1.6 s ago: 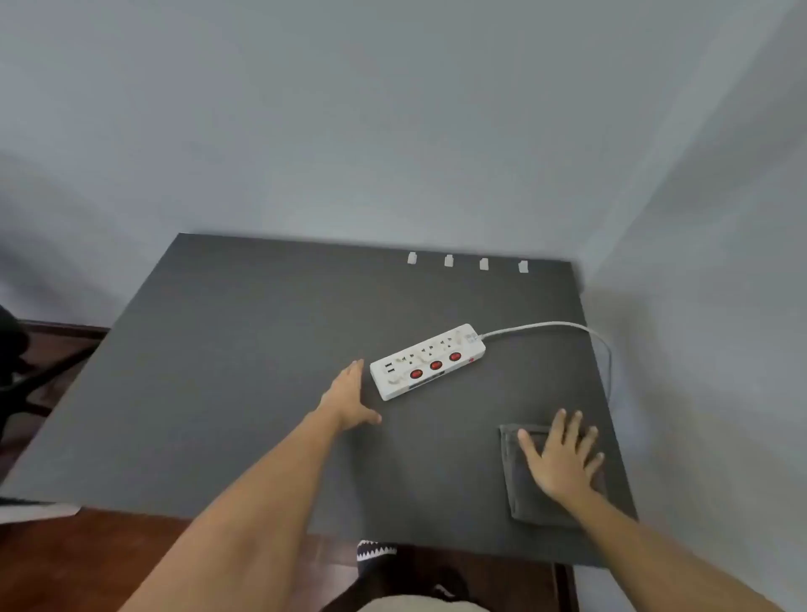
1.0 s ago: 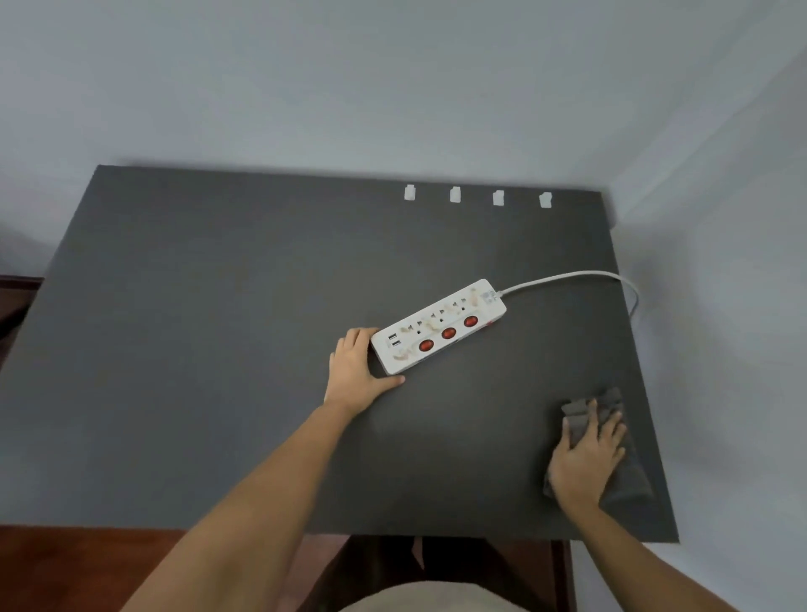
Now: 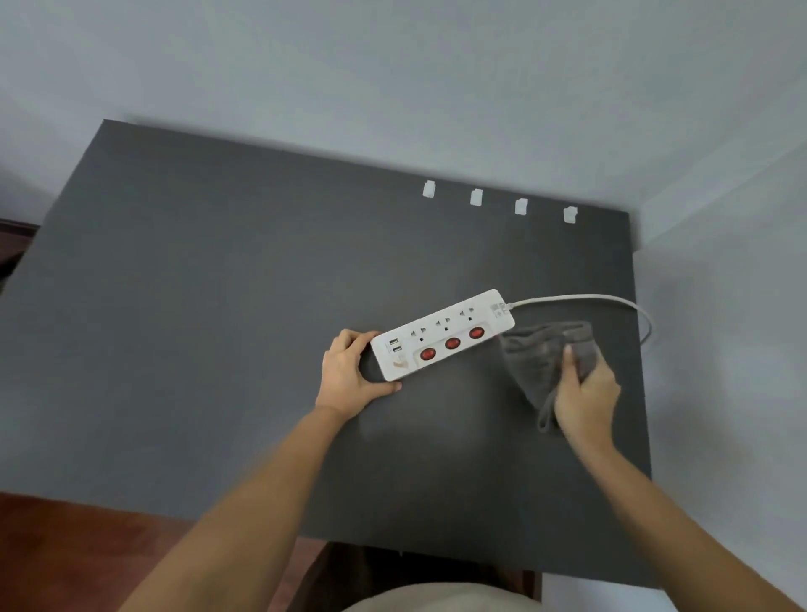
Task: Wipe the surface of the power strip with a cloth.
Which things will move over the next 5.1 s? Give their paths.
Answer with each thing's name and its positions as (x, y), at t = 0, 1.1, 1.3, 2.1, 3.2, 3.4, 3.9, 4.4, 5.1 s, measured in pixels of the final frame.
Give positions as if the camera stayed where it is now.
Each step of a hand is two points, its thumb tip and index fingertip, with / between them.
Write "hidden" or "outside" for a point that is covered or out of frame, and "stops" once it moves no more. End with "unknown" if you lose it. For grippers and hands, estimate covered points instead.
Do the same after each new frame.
gray cloth: (546, 361) (466, 382) (529, 337) (450, 359) (499, 329) (469, 316) (513, 309) (466, 326) (537, 324)
left hand: (401, 387)/(385, 335) (400, 388)/(383, 338) (399, 388)/(383, 336) (399, 387)/(385, 337) (401, 388)/(386, 337) (401, 388)/(385, 339) (401, 388)/(387, 339) (403, 387)/(384, 344) (412, 353)/(398, 349)
right hand: (570, 349)/(565, 348) (491, 381)/(477, 371) (503, 356)/(495, 323) (442, 380)/(424, 343) (470, 350)/(482, 307) (443, 339)/(448, 298) (478, 311)/(507, 283) (424, 347)/(429, 306) (546, 301)/(525, 328)

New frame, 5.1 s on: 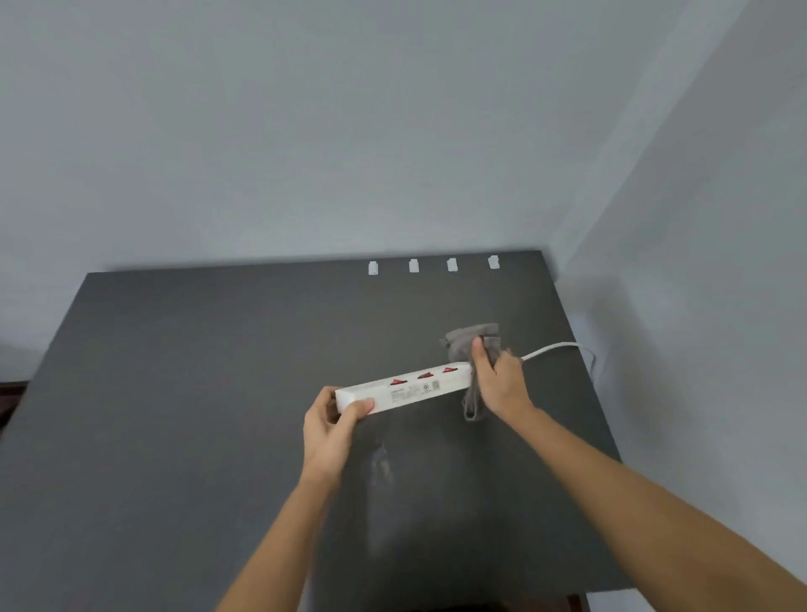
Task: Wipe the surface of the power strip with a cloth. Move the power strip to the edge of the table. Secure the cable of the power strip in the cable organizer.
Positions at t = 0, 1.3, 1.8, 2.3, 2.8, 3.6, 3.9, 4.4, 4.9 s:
white power strip with cable: (410, 386) (358, 375) (390, 319) (390, 313) (392, 302) (389, 310) (389, 310) (392, 308) (361, 310)
gray cloth: (474, 357) (568, 388) (570, 317) (547, 320) (496, 318) (401, 435) (380, 494) (392, 500) (392, 500)
left hand: (370, 405)/(361, 406) (297, 383)/(308, 363) (361, 346)/(342, 313) (364, 337)/(342, 301) (372, 304)/(374, 310) (363, 459)/(382, 440) (342, 519)/(357, 501) (394, 336)/(404, 317) (455, 315)/(456, 297)
right hand: (475, 336)/(471, 363) (536, 356)/(548, 384) (541, 304)/(555, 313) (525, 305)/(539, 307) (501, 295)/(501, 279) (433, 431)/(431, 428) (412, 487)/(412, 485) (523, 330)/(526, 332) (502, 313)/(494, 312)

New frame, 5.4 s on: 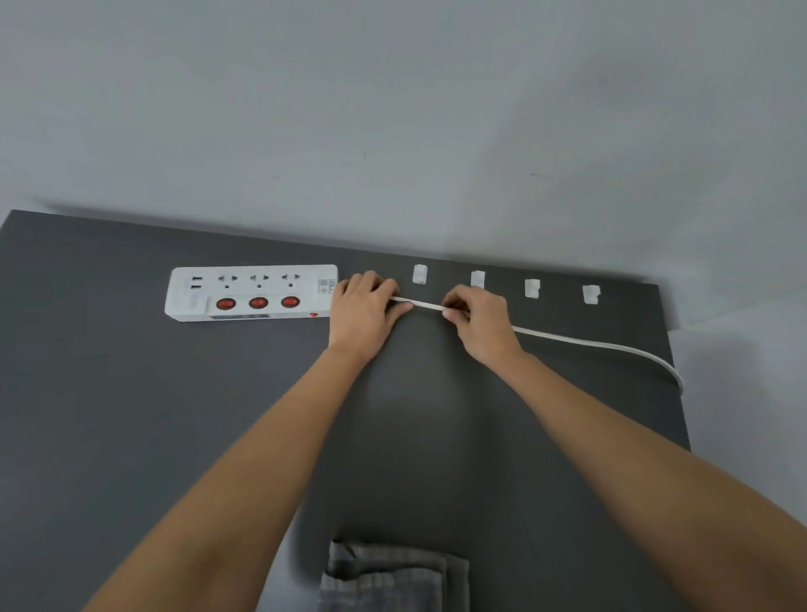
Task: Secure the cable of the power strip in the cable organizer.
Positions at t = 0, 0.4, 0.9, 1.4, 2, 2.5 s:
white power strip with cable: (252, 293) (243, 271) (242, 265) stops
left hand: (408, 300)/(389, 299) (397, 287)/(376, 292) (398, 271)/(378, 277) (457, 287)/(455, 274) (498, 284)/(498, 274) (518, 285)/(515, 273)
right hand: (447, 311)/(447, 309) (418, 277)/(419, 271) (419, 265)/(421, 272) (476, 279)/(477, 284) (536, 288)/(533, 281) (551, 283)/(554, 265)

